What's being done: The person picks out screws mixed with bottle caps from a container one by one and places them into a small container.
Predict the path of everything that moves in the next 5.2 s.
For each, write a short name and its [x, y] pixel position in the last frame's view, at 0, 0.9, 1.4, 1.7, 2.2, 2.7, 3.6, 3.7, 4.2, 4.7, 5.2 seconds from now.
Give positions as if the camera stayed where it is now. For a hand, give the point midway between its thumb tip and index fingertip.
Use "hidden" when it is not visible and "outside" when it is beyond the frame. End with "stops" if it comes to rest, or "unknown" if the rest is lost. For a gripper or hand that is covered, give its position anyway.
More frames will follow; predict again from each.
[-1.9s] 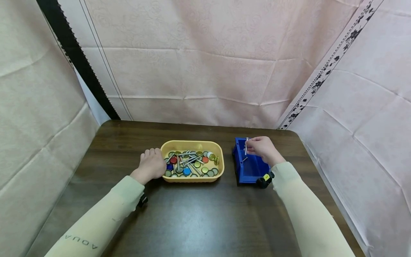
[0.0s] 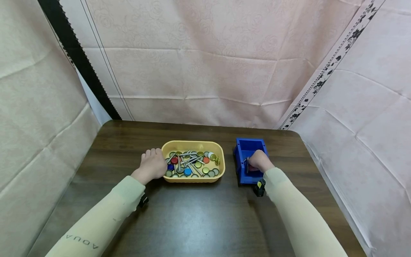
long silver screw: [191, 161] [191, 161] [191, 161] [191, 161] [191, 161] [191, 161] [200, 156] [201, 156] [204, 158] [205, 158] [205, 155]
right hand: [250, 162] [220, 144] [197, 156] [195, 158] [196, 158] [196, 157] [204, 149] stops

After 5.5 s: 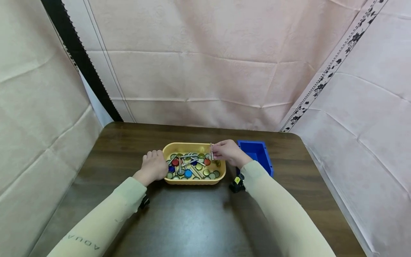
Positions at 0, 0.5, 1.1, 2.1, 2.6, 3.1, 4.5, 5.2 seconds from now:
long silver screw: [212, 151] [243, 148] [249, 163] [249, 167] stops
long silver screw: hidden hidden hidden [195, 171] [195, 171] [195, 171] [192, 165] [197, 161]
right hand: [209, 149] [240, 146] [252, 160] [252, 163] [237, 142] [201, 153] [191, 162] [197, 154]

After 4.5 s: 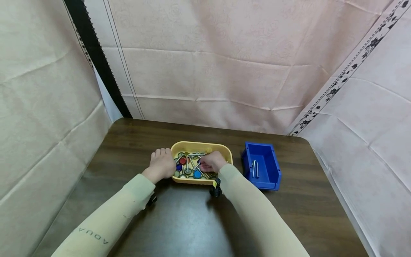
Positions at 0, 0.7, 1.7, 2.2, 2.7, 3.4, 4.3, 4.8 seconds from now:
long silver screw: [199, 165] [205, 160] [247, 149] [258, 157] [255, 164] [255, 168] stops
right hand: [198, 161] [204, 154] [243, 146] [255, 154] [256, 161] [258, 162] [207, 151] [204, 159]

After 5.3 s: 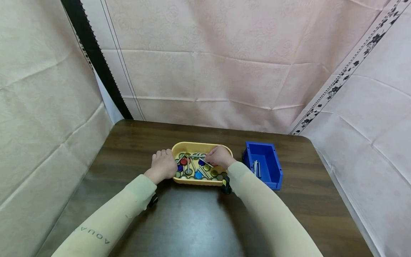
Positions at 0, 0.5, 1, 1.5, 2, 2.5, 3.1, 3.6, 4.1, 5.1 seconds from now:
long silver screw: [207, 163] hidden hidden hidden [208, 159] [208, 156] [218, 155] [242, 146] [260, 152] [261, 167]
right hand: [204, 161] [206, 164] [206, 164] [206, 163] [209, 161] [207, 157] [214, 154] [238, 145] [257, 152] [263, 166]

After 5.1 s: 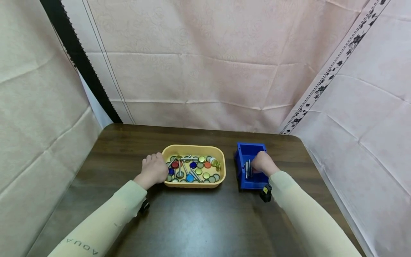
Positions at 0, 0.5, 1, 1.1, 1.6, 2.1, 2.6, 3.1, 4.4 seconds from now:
long silver screw: [196, 175] [196, 175] [196, 175] [196, 175] [196, 175] [196, 175] [195, 175] [194, 175] [200, 166]
right hand: [254, 166] [251, 159] [229, 149] [221, 151] [196, 168] [195, 174] [196, 175] [195, 176] [197, 168]

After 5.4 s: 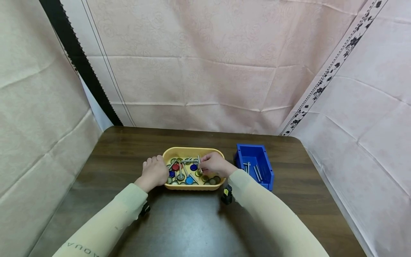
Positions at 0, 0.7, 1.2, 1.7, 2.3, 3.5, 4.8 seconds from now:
long silver screw: [200, 163] [203, 162] [212, 156] [233, 150] [248, 155] [245, 168] [248, 172]
right hand: [197, 165] [201, 162] [210, 157] [230, 150] [246, 156] [247, 168] [239, 150]

